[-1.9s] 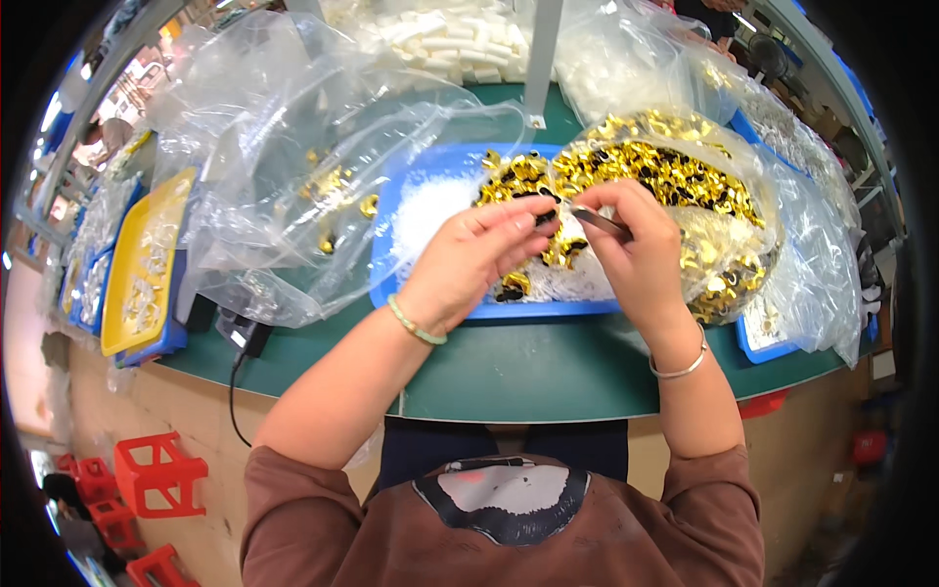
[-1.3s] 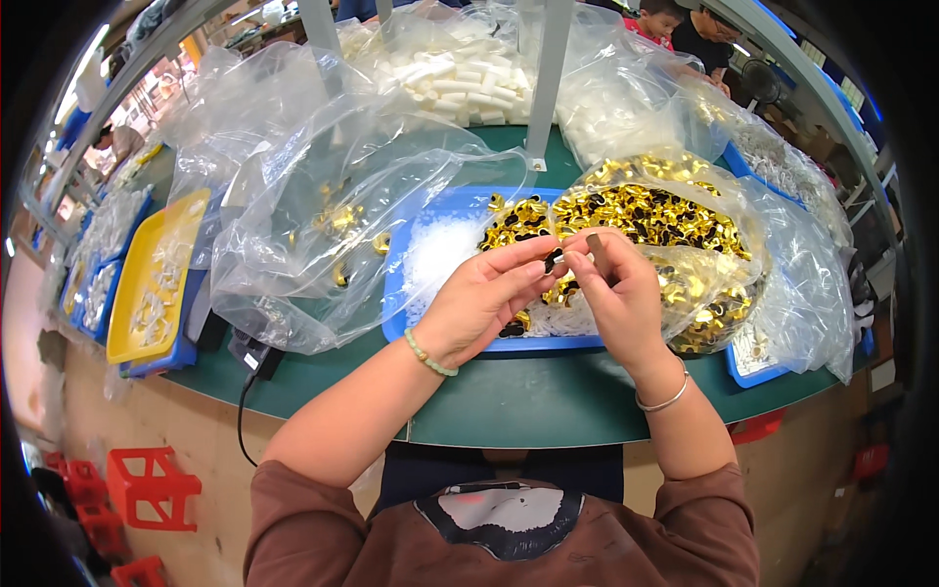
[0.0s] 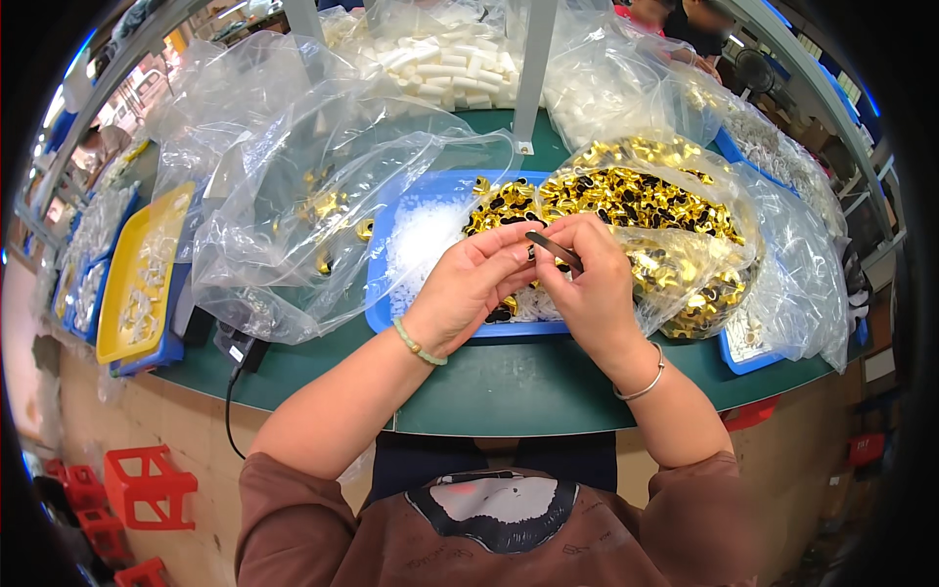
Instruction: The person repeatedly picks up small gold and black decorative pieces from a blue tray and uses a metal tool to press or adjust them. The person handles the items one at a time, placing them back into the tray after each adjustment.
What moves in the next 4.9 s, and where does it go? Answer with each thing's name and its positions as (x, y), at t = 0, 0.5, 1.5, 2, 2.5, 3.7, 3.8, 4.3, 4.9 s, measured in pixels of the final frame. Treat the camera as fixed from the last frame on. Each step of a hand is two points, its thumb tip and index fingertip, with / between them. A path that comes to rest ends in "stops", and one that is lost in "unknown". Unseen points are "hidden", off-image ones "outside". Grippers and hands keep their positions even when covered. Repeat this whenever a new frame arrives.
metal tweezers: (555, 249) (543, 257) (600, 267) (582, 270) (587, 270) (581, 272) (582, 272) (585, 275) (578, 268)
left hand: (525, 249)/(542, 227) (519, 255)/(535, 234) stops
right hand: (543, 257)/(555, 246) (538, 260)/(548, 245) (563, 256)/(569, 246) (544, 267)/(553, 253) stops

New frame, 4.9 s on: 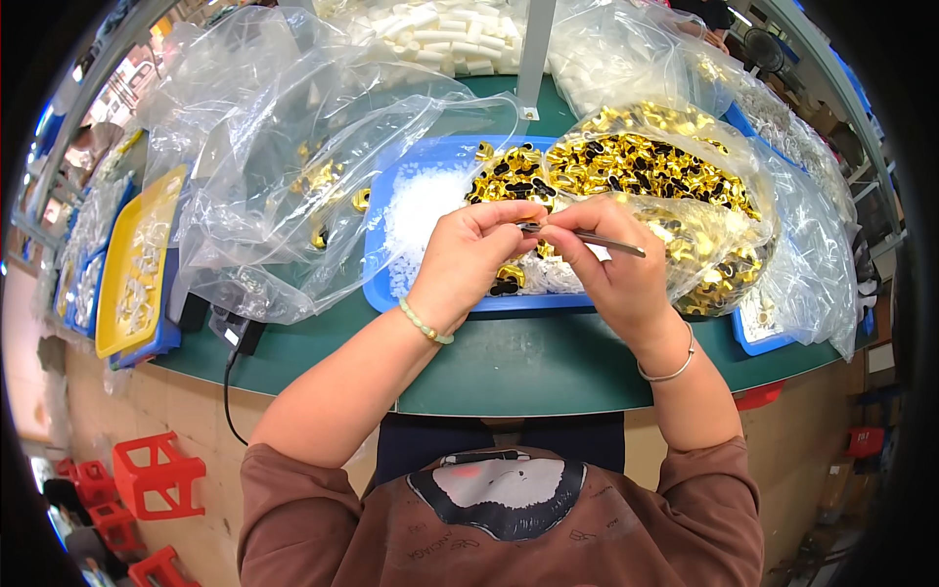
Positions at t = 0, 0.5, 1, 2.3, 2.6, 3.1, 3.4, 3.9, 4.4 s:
metal tweezers: (590, 238) (606, 225) (592, 237) (597, 235) (576, 248) (582, 243) hidden hidden hidden
small gold and black decorative piece: (530, 226) (524, 223) (529, 224) (527, 224) (521, 225) (525, 225) (453, 165) (463, 153) (454, 152)
left hand: (525, 227)/(539, 208) (510, 219)/(536, 205) (522, 226)/(538, 208) (518, 221)/(535, 206) (525, 227)/(534, 207) (517, 225)/(532, 211) (459, 164)/(472, 148) (445, 148)/(463, 142) (459, 161)/(457, 148)
right hand: (549, 237)/(560, 224) (562, 220)/(568, 209) (550, 234)/(560, 220) (556, 231)/(564, 218) (545, 237)/(554, 225) (544, 238)/(557, 226) (561, 229)/(555, 215) (476, 280)/(474, 270) (479, 259)/(480, 260)

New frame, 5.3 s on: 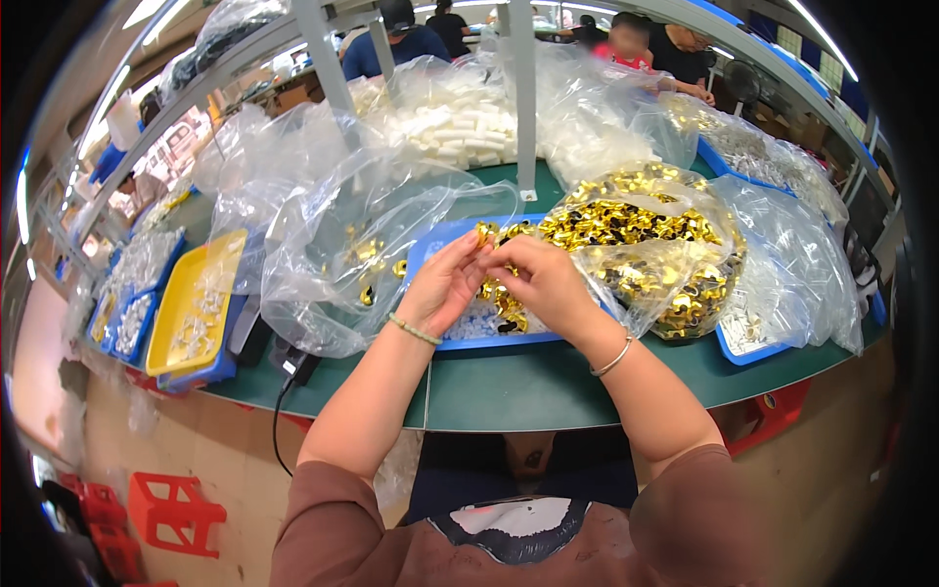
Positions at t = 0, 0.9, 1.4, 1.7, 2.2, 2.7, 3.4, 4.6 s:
metal tweezers: hidden (539, 249) (542, 255) (536, 254) (536, 257) (532, 256) (545, 248) (555, 238)
small gold and black decorative piece: (486, 233) (499, 241) (503, 241) (499, 240) (497, 238) (494, 237) (500, 237) (504, 243)
left hand: (466, 238)/(480, 233) (487, 245)/(496, 244) (492, 250)/(499, 246) (491, 250)/(497, 246) (491, 247)/(499, 243) stops
right hand: (494, 273)/(491, 263) (517, 247)/(513, 238) (521, 248)/(517, 239) (518, 249)/(513, 238) (515, 251)/(510, 236) (513, 249)/(505, 234) (520, 244)/(515, 235) (522, 245)/(516, 241)

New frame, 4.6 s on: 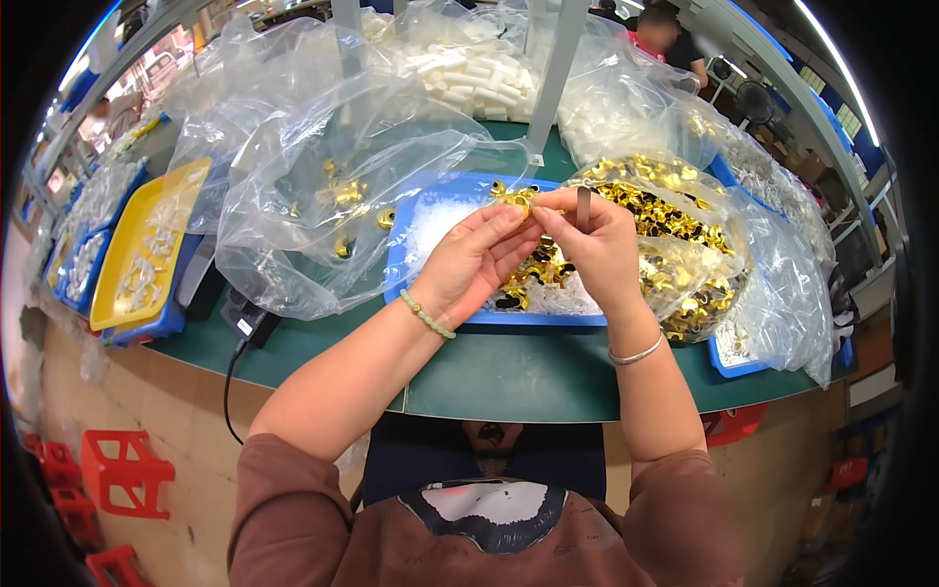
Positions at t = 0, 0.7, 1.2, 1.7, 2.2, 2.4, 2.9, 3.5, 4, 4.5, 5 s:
metal tweezers: (582, 213) (588, 220) (587, 219) (576, 216) (573, 209) (577, 209) (574, 210) (557, 241) (551, 232) (570, 246) (535, 256)
small gold and black decorative piece: (522, 207) (531, 224) (534, 226) (529, 219) (529, 220) (532, 220) (527, 211) (525, 213) (526, 216) (447, 245) hidden
left hand: (511, 209)/(521, 209) (520, 229)/(527, 232) (516, 226)/(527, 229) (516, 220)/(527, 224) (515, 219)/(528, 221) (517, 221)/(528, 224) (514, 217)/(520, 217) (519, 217)/(519, 210) (515, 217)/(512, 212) (437, 254)/(436, 224) (485, 290)/(494, 264)
right hand: (543, 213)/(536, 207) (546, 234)/(544, 225) (547, 225)/(546, 224) (547, 209)/(533, 204) (547, 220)/(526, 209) (549, 222)/(526, 201) (542, 226)/(527, 197) (529, 244)/(534, 207) (522, 245)/(528, 198) (537, 229)/(550, 199) (535, 254)/(536, 244)

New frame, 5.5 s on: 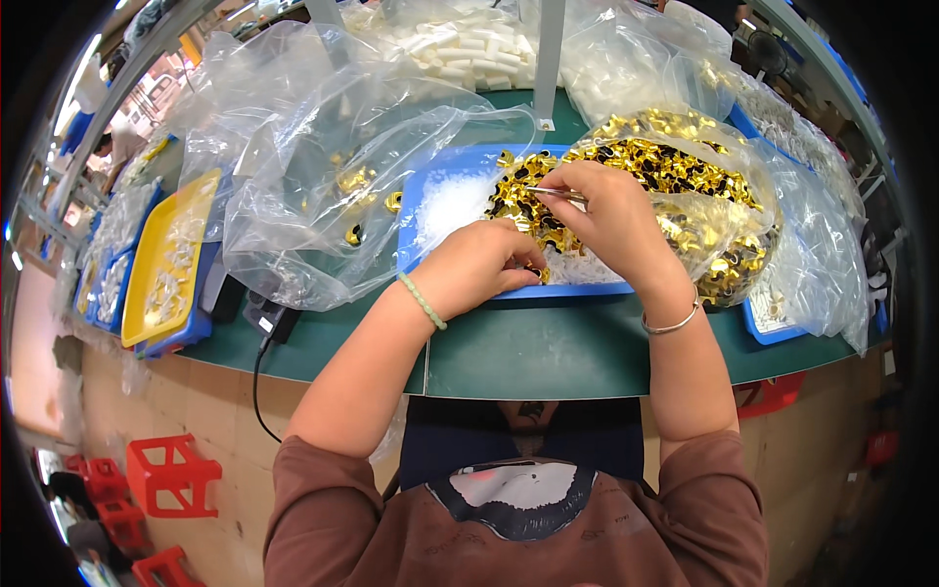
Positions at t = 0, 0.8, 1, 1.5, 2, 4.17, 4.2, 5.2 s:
metal tweezers: (558, 192) (546, 238) (539, 262) (527, 265) (535, 250) (571, 197) stops
small gold and black decorative piece: (537, 271) (483, 186) (488, 186) (494, 190) (493, 187) (523, 206) stops
left hand: (527, 277)/(535, 266) (495, 199)/(494, 168) (502, 205)/(500, 170) (505, 208)/(502, 174) (509, 202)/(507, 170) (513, 206)/(531, 188) stops
right hand: (550, 197)/(557, 188) (543, 247)/(541, 237) (548, 272)/(544, 260) (538, 280)/(537, 265) (534, 267)/(534, 255) (542, 204)/(544, 184) (543, 203)/(545, 184) (540, 206)/(547, 195)

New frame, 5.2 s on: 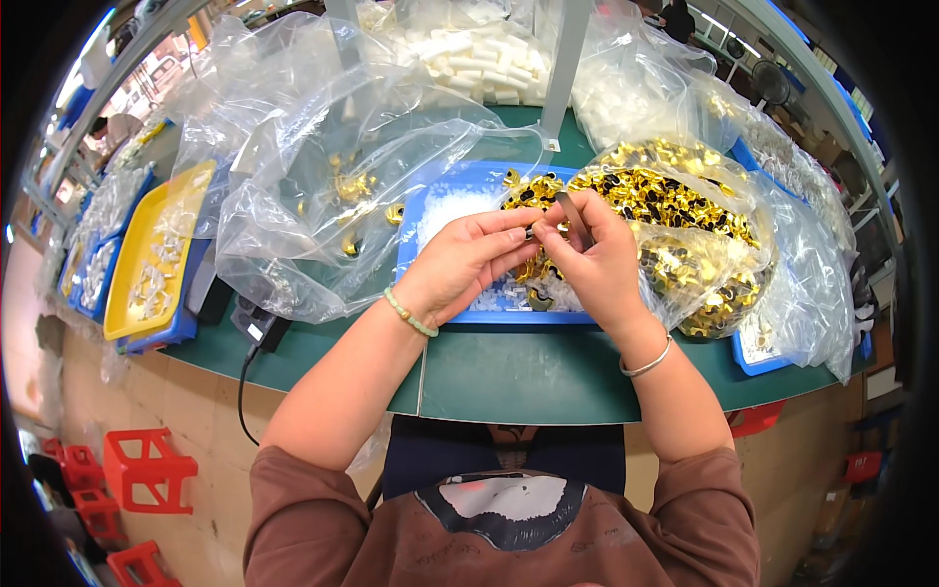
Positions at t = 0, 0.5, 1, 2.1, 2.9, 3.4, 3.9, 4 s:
metal tweezers: (574, 220) (558, 225) (546, 225) (595, 231) (597, 235) (600, 238) (592, 230) (590, 231)
right hand: (545, 230)/(553, 220) (542, 228)/(551, 218) (533, 237)/(540, 222) (569, 217)/(571, 209) (560, 233)/(569, 220) (560, 232)/(566, 223) stops

